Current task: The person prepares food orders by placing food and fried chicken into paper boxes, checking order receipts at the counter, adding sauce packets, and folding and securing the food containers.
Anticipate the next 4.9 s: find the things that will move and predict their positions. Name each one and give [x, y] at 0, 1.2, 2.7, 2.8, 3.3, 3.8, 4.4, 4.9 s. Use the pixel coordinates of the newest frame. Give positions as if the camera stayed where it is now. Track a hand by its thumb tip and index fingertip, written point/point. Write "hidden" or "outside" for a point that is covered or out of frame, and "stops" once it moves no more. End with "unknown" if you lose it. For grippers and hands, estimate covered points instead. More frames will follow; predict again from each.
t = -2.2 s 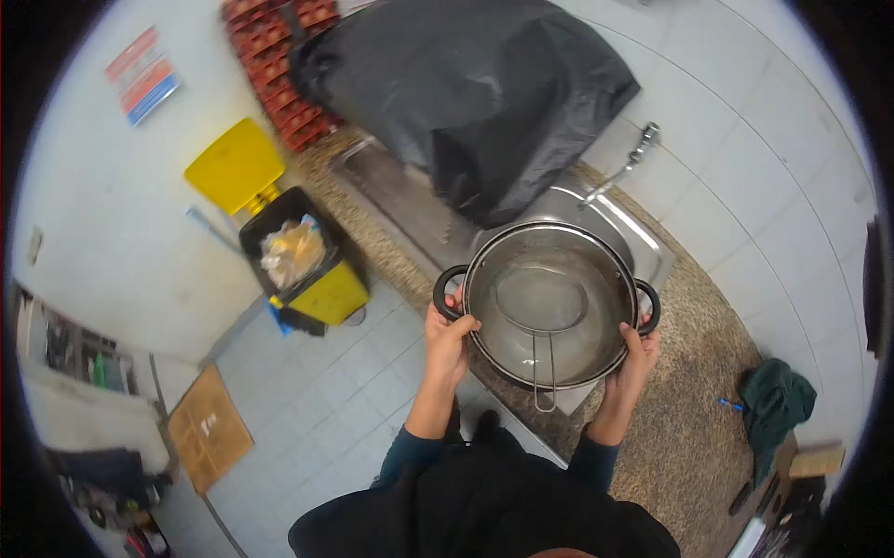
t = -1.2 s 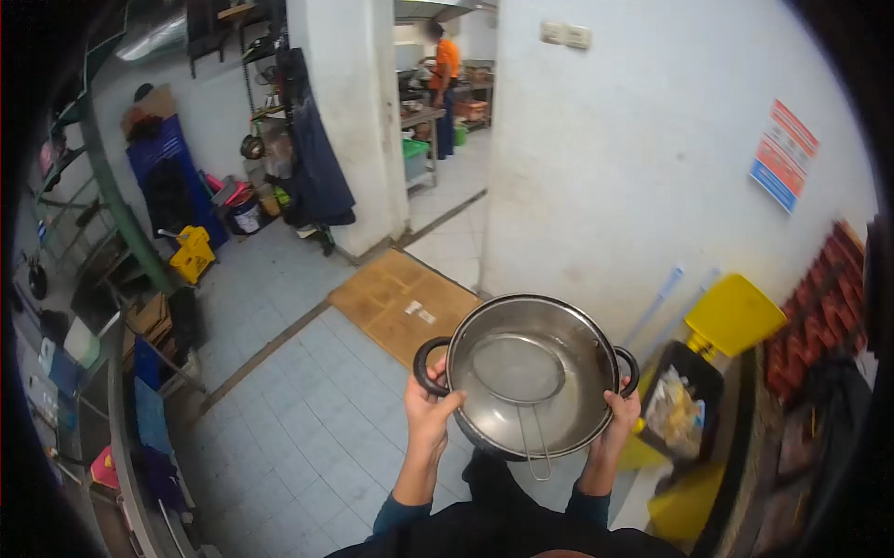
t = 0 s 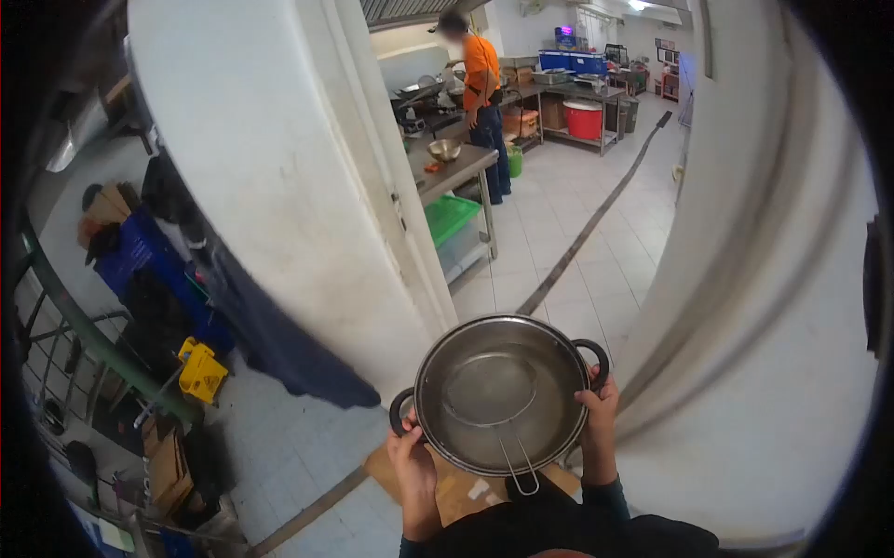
steel pot with black handles: [503, 395] [479, 138] [382, 133] [376, 138] [362, 141] stops
wire mesh strainer: [490, 391] [476, 145] [377, 143] [371, 148] [357, 153] stops
left hand: [417, 431]/[409, 427] [443, 137]/[446, 139] [374, 132]/[370, 136] [372, 137]/[366, 141] [368, 136]/[361, 140] [366, 137]/[362, 148] [383, 123]/[371, 123] [387, 137]/[376, 139]
right hand: [580, 393]/[595, 367] [508, 132]/[513, 129] [394, 121]/[390, 119] [386, 125]/[382, 123] [366, 128]/[360, 128] [360, 125]/[358, 130] [417, 97]/[415, 95] [396, 162]/[389, 158]

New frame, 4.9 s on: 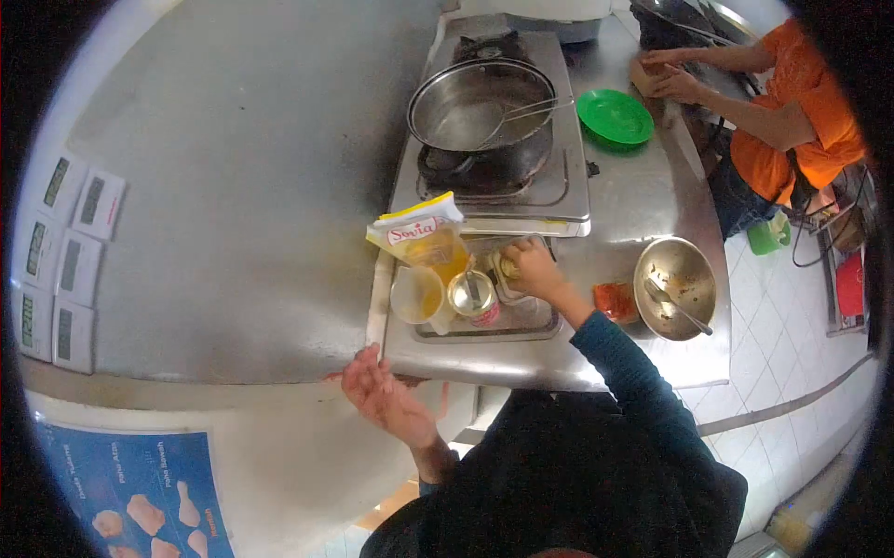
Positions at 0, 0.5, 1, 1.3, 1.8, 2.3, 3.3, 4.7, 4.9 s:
round gold can lid: [511, 265] [467, 292] [484, 294] [484, 294] hidden hidden hidden hidden hidden
brown paper box of fried rice: [648, 77] [648, 77] [648, 77] [667, 218] [659, 209] [697, 234] outside outside outside
left hand: [383, 385]/[348, 361] [384, 360]/[364, 338] [700, 266]/[685, 248] [696, 207]/[675, 199] [700, 197]/[692, 213] [769, 227]/[760, 237] unknown
right hand: [508, 277]/[502, 252] [466, 320]/[463, 267] [709, 359]/[735, 345] [743, 395]/[748, 389] [723, 428]/[721, 424] [752, 298]/[744, 287] outside unknown

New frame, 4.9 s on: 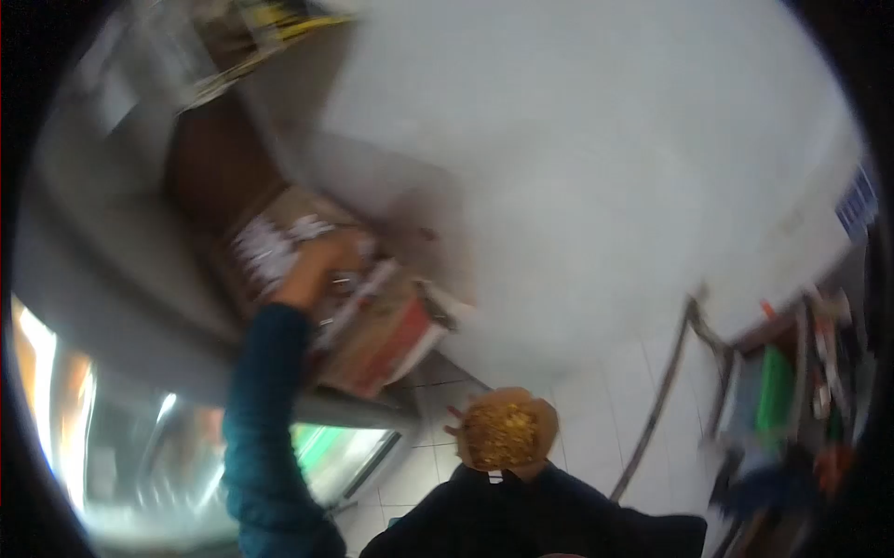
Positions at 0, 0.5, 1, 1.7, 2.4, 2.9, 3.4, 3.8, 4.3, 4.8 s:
brown paper box of fried rice: [504, 434] [514, 438] [506, 431] [473, 457] [229, 489] outside outside hidden hidden hidden
white instant noodle packet: [349, 265] [400, 238] [448, 214] [679, 255] [385, 385] hidden hidden hidden hidden hidden
left hand: [367, 279]/[369, 250] [323, 199]/[314, 169] [407, 227]/[432, 223] [659, 243]/[664, 249] [376, 425]/[397, 431] outside outside unknown
right hand: [506, 410]/[472, 397] [547, 444]/[523, 422] [534, 428]/[530, 397] [472, 466]/[504, 475] [229, 504]/[240, 518] outside outside outside unknown

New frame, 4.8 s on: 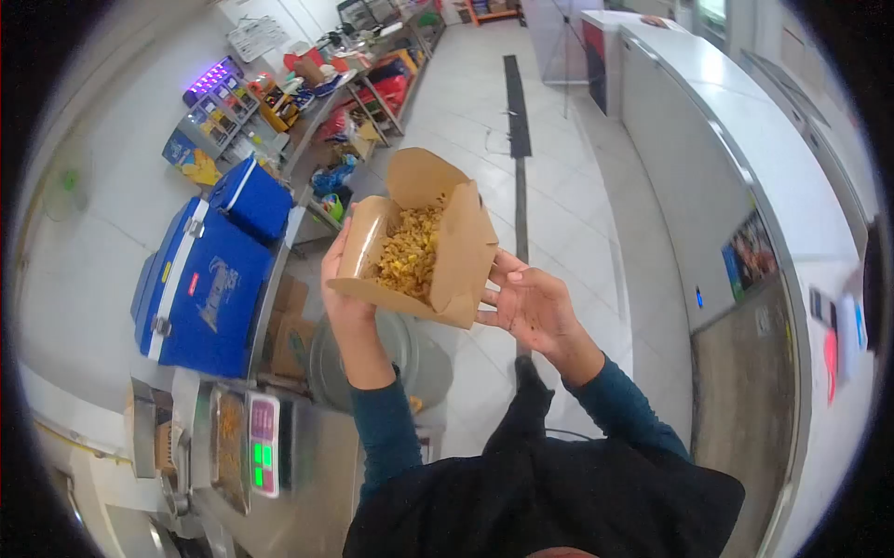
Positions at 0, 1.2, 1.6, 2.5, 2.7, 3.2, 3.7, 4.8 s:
brown paper box of fried rice: [415, 247] outside outside [384, 6] [388, 12] [400, 19] stops
left hand: [345, 226]/[358, 207] [332, 15]/[323, 14] [349, 5]/[344, 7] [375, 3]/[377, 4] [379, 8]/[382, 8] [391, 18]/[392, 16] [402, 16]/[404, 15] [396, 15]/[395, 18]
right hand: [512, 276]/[470, 245] outside outside outside/[391, 1] [402, 2]/[396, 5] [409, 14]/[404, 17] [416, 11]/[414, 14] [425, 13]/[426, 13]

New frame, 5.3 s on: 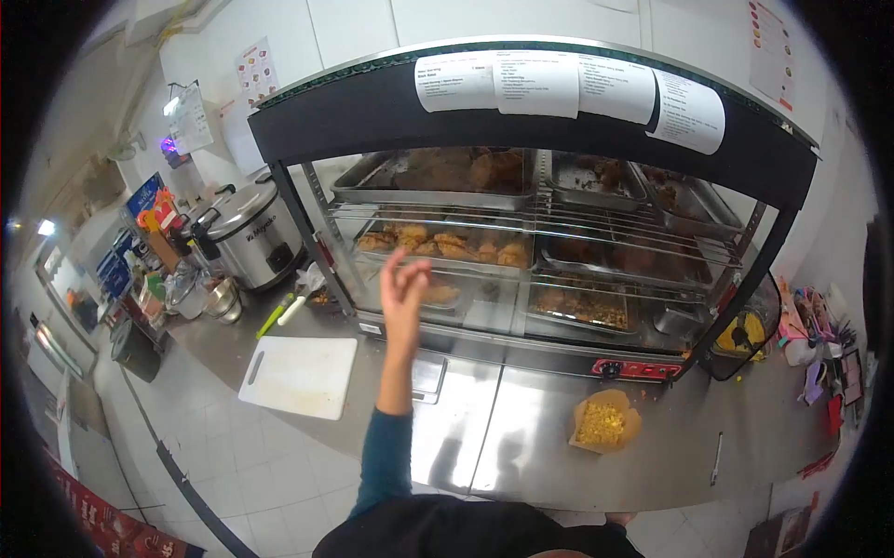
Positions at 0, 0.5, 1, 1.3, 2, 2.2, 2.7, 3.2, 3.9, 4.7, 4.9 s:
white paper order receipt: [455, 82] [455, 82] [470, 158] [531, 425] [562, 448] stops
left hand: [424, 276]/[406, 252] [391, 86]/[351, 82] [450, 155]/[402, 130] [523, 436]/[526, 417] [450, 469]/[434, 451] [348, 497]/[332, 487] [214, 460]/[210, 461] [163, 395]/[160, 393] [140, 293]/[134, 285] [144, 296]/[146, 295] [139, 287]/[140, 287]
right hand: [641, 499]/[632, 484] [712, 537]/[710, 527] [674, 520]/[672, 513] [672, 499]/[674, 495] [498, 476]/[506, 454] [367, 465]/[359, 458] [248, 457]/[241, 444] [164, 371]/[160, 357] [143, 314]/[143, 313] [146, 302]/[145, 294] [147, 302]/[147, 294]

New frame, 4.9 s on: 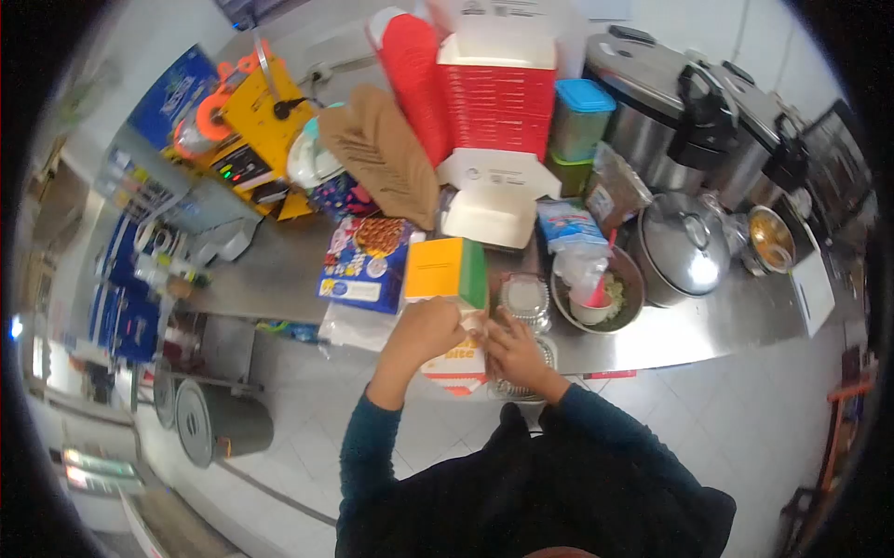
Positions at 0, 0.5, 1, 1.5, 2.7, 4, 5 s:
printed green, orange and white paper food box: [446, 296] [466, 182] [761, 387] [829, 306] hidden hidden hidden
left hand: [463, 331]/[452, 329] [556, 293]/[532, 270] [805, 368]/[805, 366] [829, 230]/[828, 222] unknown
right hand: [493, 355]/[478, 332] [548, 380]/[539, 359] [810, 397]/[816, 393] [847, 334]/[848, 332] unknown

